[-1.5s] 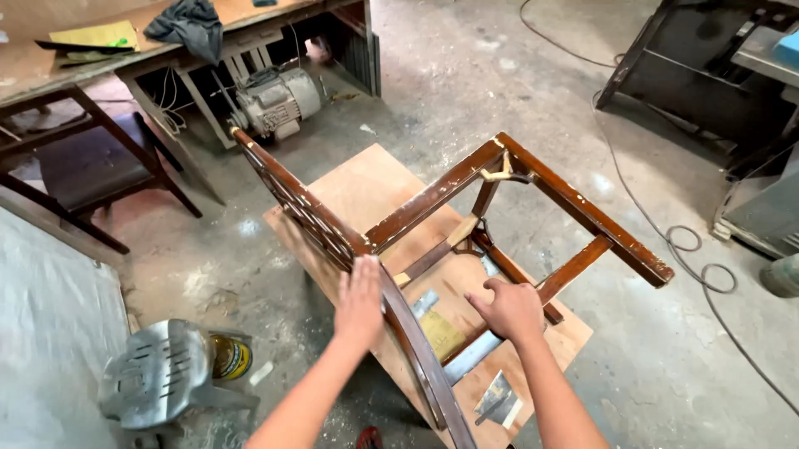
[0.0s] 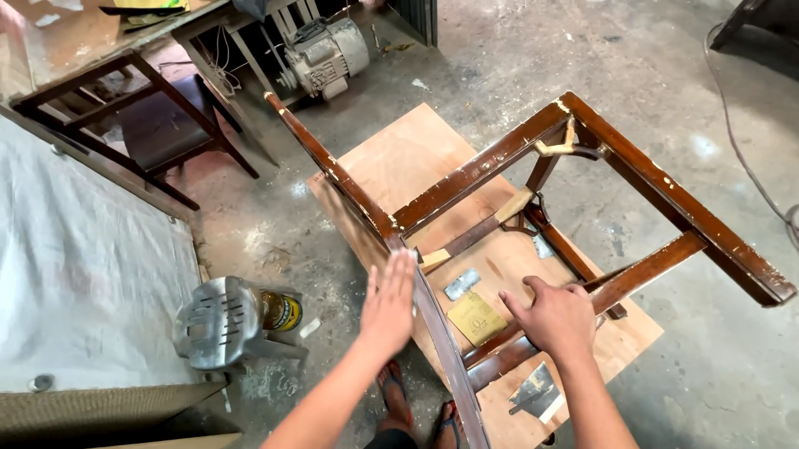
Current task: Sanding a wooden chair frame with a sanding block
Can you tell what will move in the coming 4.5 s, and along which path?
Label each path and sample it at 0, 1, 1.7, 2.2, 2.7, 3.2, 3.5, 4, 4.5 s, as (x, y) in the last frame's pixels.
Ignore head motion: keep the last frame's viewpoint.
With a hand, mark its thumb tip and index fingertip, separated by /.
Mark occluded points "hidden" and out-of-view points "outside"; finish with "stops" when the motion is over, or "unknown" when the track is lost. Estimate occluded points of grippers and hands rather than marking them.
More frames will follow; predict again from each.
grey sandpaper sanding block: (406, 261) (424, 276) (439, 325) (409, 250) (405, 254) (412, 263) (423, 278) (446, 340) outside
left hand: (394, 304)/(410, 257) (400, 313)/(431, 271) (422, 362)/(452, 327) (391, 284)/(421, 257) (377, 282)/(413, 247) (381, 283)/(416, 260) (379, 293)/(434, 281) (415, 355)/(461, 347) outside

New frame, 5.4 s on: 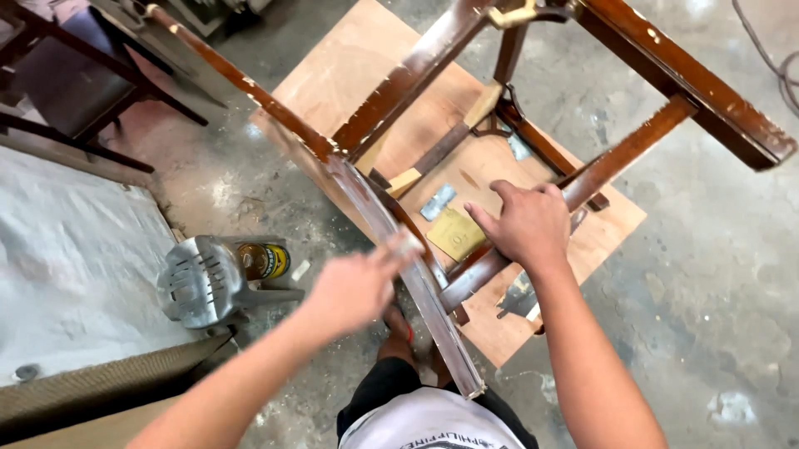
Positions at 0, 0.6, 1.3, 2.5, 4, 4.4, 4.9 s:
grey sandpaper sanding block: (402, 248) (343, 185) (328, 160) (301, 131) (318, 153) (315, 151) (328, 164)
left hand: (382, 283)/(415, 250) (339, 224)/(356, 183) (337, 204)/(335, 155) (300, 169)/(301, 116) (312, 198)/(320, 137) (308, 197)/(312, 127) (306, 206)/(330, 144)

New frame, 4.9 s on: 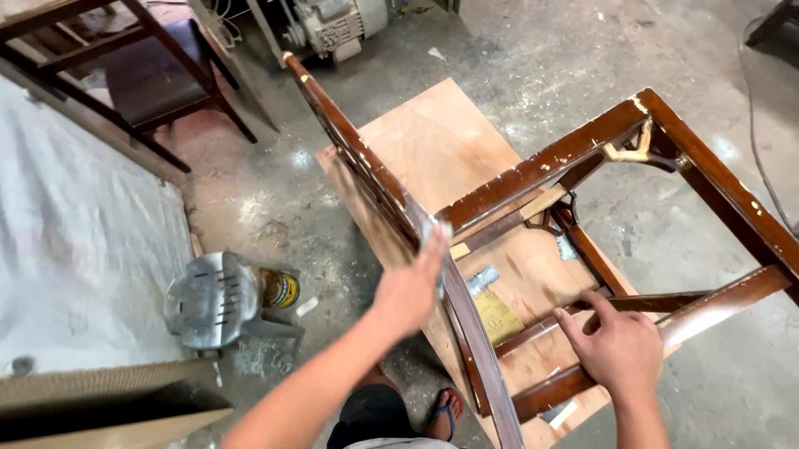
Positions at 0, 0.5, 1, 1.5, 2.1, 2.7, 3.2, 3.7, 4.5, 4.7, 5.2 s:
grey sandpaper sanding block: (436, 247) (446, 284) (462, 239) (416, 209) (420, 207) (449, 241) (455, 244) (450, 233) (469, 248) (460, 244) (453, 222)
left hand: (403, 283)/(441, 228) (420, 273)/(428, 249) (411, 231)/(428, 189) (413, 230)/(412, 198) (412, 232)/(410, 197) (409, 232)/(411, 197) (412, 233)/(412, 198) (415, 233)/(412, 199) (406, 233)/(433, 217) (406, 231)/(443, 195) (412, 227)/(423, 208)
right hand: (559, 310)/(579, 299) (439, 302)/(437, 296) (452, 249)/(463, 249) (410, 225)/(419, 205) (410, 220)/(418, 202) (431, 258)/(433, 236) (441, 257)/(448, 238) (434, 242)/(438, 226) (456, 258)/(472, 240) (448, 239)/(467, 241) (434, 216)/(459, 220)

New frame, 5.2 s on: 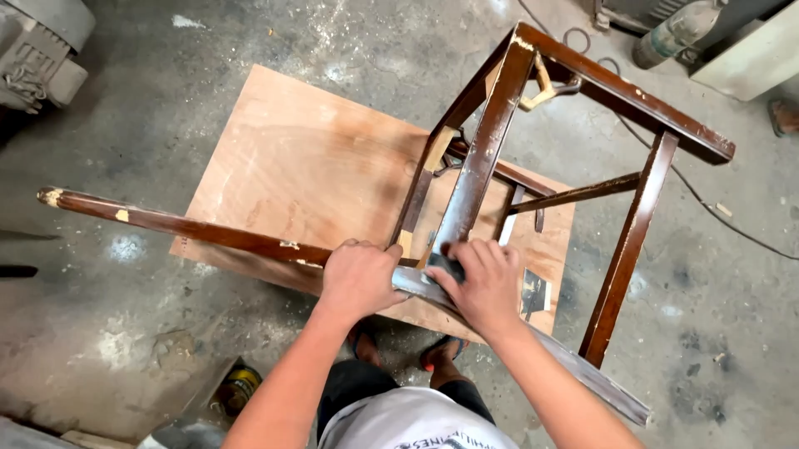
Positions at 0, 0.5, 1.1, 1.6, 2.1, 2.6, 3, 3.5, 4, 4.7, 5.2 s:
grey sandpaper sanding block: (449, 264) (470, 259) (484, 279) (493, 274) (477, 272) (467, 277) (464, 297) (485, 286) (500, 297) (492, 301) (489, 303)
right hand: (427, 271)/(452, 258) (464, 253)/(471, 251) (498, 294)/(509, 278) (494, 250)/(497, 244) (477, 264)/(460, 240) (465, 267)/(464, 261) (457, 297)/(463, 273) (476, 277)/(477, 274) (491, 304)/(482, 297) (476, 299)/(477, 305) (491, 291)/(461, 286)

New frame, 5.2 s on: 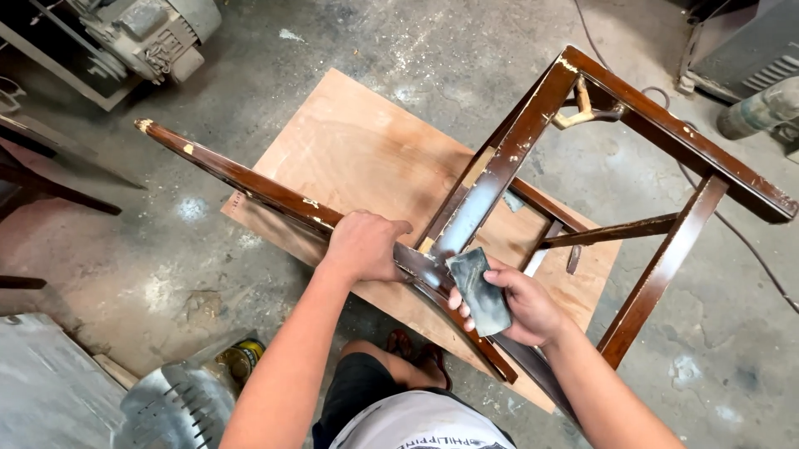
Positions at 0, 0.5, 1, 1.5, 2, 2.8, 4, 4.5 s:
grey sandpaper sanding block: (479, 292) (456, 274) (440, 271) (434, 265) (443, 269) (450, 272) (462, 276) (448, 269)
right hand: (483, 280)/(456, 271) (454, 296)/(444, 271) (443, 287)/(432, 267) (437, 281)/(428, 261) (440, 284)/(433, 265) (452, 295)/(443, 273) (462, 303)/(442, 281) (450, 297)/(431, 274)

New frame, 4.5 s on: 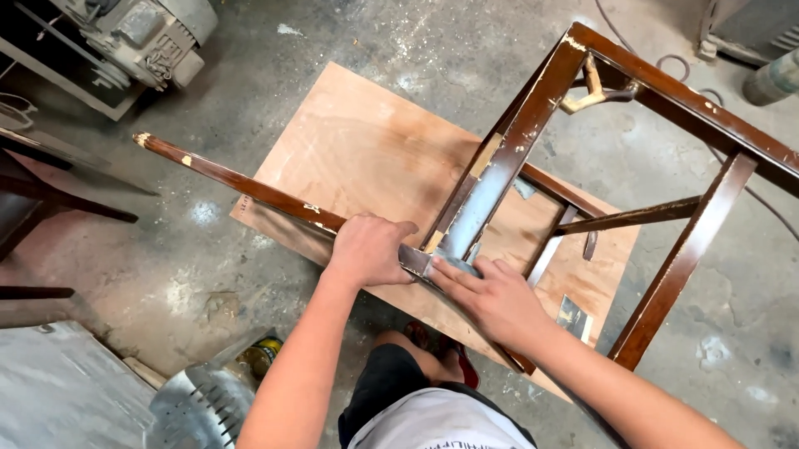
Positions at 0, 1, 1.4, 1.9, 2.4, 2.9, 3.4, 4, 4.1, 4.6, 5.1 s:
grey sandpaper sanding block: (453, 269) (466, 277) (446, 270) (486, 296) (454, 275) (455, 271) (596, 335) (564, 309) (561, 302) (557, 302) (548, 303)
left hand: (408, 275)/(413, 236) (406, 275)/(412, 236) (408, 277)/(411, 237) (406, 275)/(411, 233) (407, 276)/(413, 237) (408, 273)/(414, 233) (404, 276)/(413, 237) (407, 300)/(451, 239) (398, 305)/(451, 250) (484, 223)/(504, 172) (399, 290)/(407, 231)
right hand: (457, 299)/(436, 275) (466, 300)/(455, 279) (447, 293)/(437, 269) (504, 320)/(476, 292) (457, 300)/(435, 274) (453, 296)/(436, 272) (598, 340)/(595, 294) (543, 322)/(584, 291) (549, 300)/(567, 285) (547, 310)/(554, 317) (542, 311)/(543, 317)

